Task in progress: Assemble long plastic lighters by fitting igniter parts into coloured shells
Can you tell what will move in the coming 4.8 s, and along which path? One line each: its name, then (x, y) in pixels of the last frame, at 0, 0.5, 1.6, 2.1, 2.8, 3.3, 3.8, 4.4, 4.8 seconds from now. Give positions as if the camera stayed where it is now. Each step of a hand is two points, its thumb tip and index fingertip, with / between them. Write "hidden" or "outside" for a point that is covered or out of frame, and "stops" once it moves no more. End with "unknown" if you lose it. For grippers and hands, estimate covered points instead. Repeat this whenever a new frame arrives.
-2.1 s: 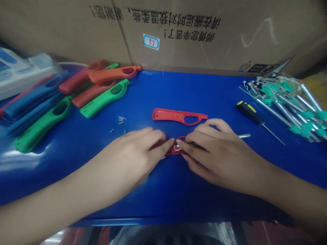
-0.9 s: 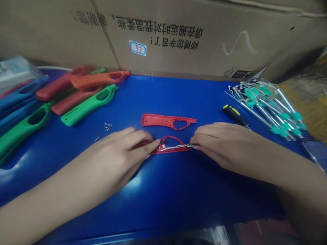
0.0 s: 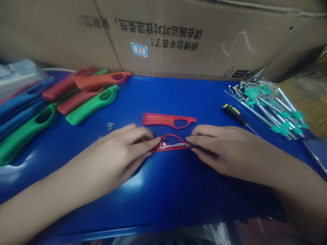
red lighter shell half: (161, 145) (163, 148) (164, 149) (162, 147) (161, 146) (162, 147) (162, 145) (161, 149) (163, 152)
left hand: (151, 152)/(164, 144) (154, 155)/(168, 151) (154, 156)/(167, 154) (150, 160)/(167, 152) (153, 158)/(168, 153) (154, 157)/(170, 152) (154, 155)/(173, 150) (150, 158)/(171, 155) (151, 163)/(168, 154)
right hand: (196, 149)/(187, 149) (187, 151)/(185, 152) (177, 151)/(182, 152) (186, 146)/(193, 150) (185, 147)/(183, 151) (184, 147)/(183, 152) (182, 146)/(178, 150) (183, 151)/(177, 156) (184, 149)/(181, 155)

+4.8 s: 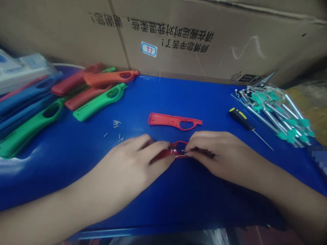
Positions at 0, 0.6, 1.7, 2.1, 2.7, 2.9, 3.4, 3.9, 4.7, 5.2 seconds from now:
left hand: (157, 163)/(173, 155) (160, 164)/(175, 157) (166, 164)/(178, 158) (161, 165)/(178, 156) (156, 168)/(178, 156) (152, 169)/(178, 154) (155, 166)/(178, 155) (162, 166)/(177, 157) (173, 150)/(180, 153) (175, 152)/(183, 153)
right hand: (191, 151)/(187, 157) (193, 152)/(190, 159) (184, 155)/(190, 158) (184, 154)/(191, 157) (183, 147)/(184, 153) (182, 148)/(184, 153) (184, 146)/(183, 151) (184, 151)/(184, 151) (185, 146)/(188, 150) (183, 148)/(189, 153)

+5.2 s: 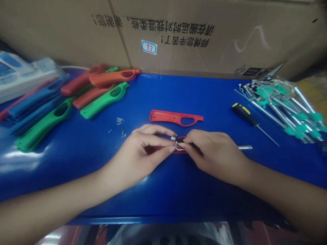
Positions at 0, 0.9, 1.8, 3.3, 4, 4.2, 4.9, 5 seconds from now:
left hand: (175, 147)/(183, 148) (163, 157)/(170, 147) (162, 159)/(175, 147) (160, 155)/(179, 149) (158, 157)/(182, 152) (159, 156)/(182, 151) (164, 151)/(178, 150) (163, 151)/(178, 149)
right hand: (183, 143)/(189, 148) (189, 145)/(188, 150) (190, 150)/(189, 152) (193, 147)/(186, 151) (190, 148)/(187, 153) (191, 149)/(186, 154) (191, 148)/(188, 153) (192, 148)/(189, 153)

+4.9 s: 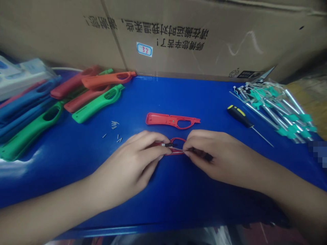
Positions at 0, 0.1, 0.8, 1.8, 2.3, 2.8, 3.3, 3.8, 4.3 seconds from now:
left hand: (160, 155)/(175, 154) (160, 156)/(175, 153) (159, 158)/(173, 149) (156, 157)/(170, 143) (152, 157)/(168, 145) (153, 158)/(163, 147) stops
right hand: (188, 152)/(186, 157) (189, 152)/(186, 157) (192, 151)/(188, 157) (186, 152)/(188, 156) (186, 153)/(186, 157) (185, 160)/(177, 153) (181, 162)/(175, 153) (176, 167)/(171, 154) (179, 161)/(172, 155)

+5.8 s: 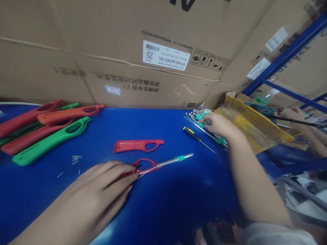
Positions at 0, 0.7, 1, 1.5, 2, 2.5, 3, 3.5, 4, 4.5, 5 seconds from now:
red lighter shell half: (134, 169) (131, 171) (131, 172) (130, 173) (129, 177) (129, 179) (129, 178) (128, 179) (131, 175) stops
metal igniter tube with wires: (163, 164) (163, 165) (161, 166) (161, 165) (154, 170) stops
small green plastic trigger: hidden (167, 135) (156, 148) (158, 152) (145, 169) (142, 172) (143, 172) stops
left hand: (127, 189)/(141, 178) (127, 187)/(140, 174) (127, 186)/(138, 167) (128, 179)/(137, 166) (129, 183)/(136, 174) (130, 183)/(136, 174) (129, 183)/(136, 174) (128, 183)/(137, 171) (131, 184)/(143, 173) (120, 193)/(143, 173) (123, 189)/(144, 172)
right hand: (200, 124)/(201, 122) (170, 135)/(170, 136) (162, 149)/(159, 151) (166, 153)/(166, 155) (157, 166)/(156, 172) (155, 171)/(156, 178) (157, 170)/(155, 177) (155, 172)/(153, 177) (157, 172)/(154, 179) (147, 179)/(150, 180) (153, 168)/(154, 168)

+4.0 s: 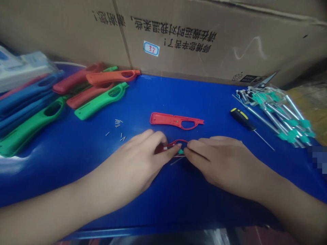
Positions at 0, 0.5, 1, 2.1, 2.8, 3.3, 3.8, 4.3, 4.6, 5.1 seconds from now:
left hand: (169, 159)/(180, 150) (156, 162)/(179, 150) (159, 160)/(181, 149) (162, 160)/(184, 154) (167, 156)/(183, 153) (175, 155)/(179, 152) (174, 160)/(174, 153) (175, 161)/(174, 155) (172, 159)/(172, 154) (172, 160)/(176, 163)
right hand: (196, 154)/(190, 159) (185, 158)/(188, 160) (193, 148)/(196, 149) (193, 150)/(189, 154) (191, 150)/(187, 155) (189, 152)/(185, 157) (190, 154)/(185, 160) (190, 155)/(186, 160) (190, 154)/(186, 160) (189, 153)/(185, 159)

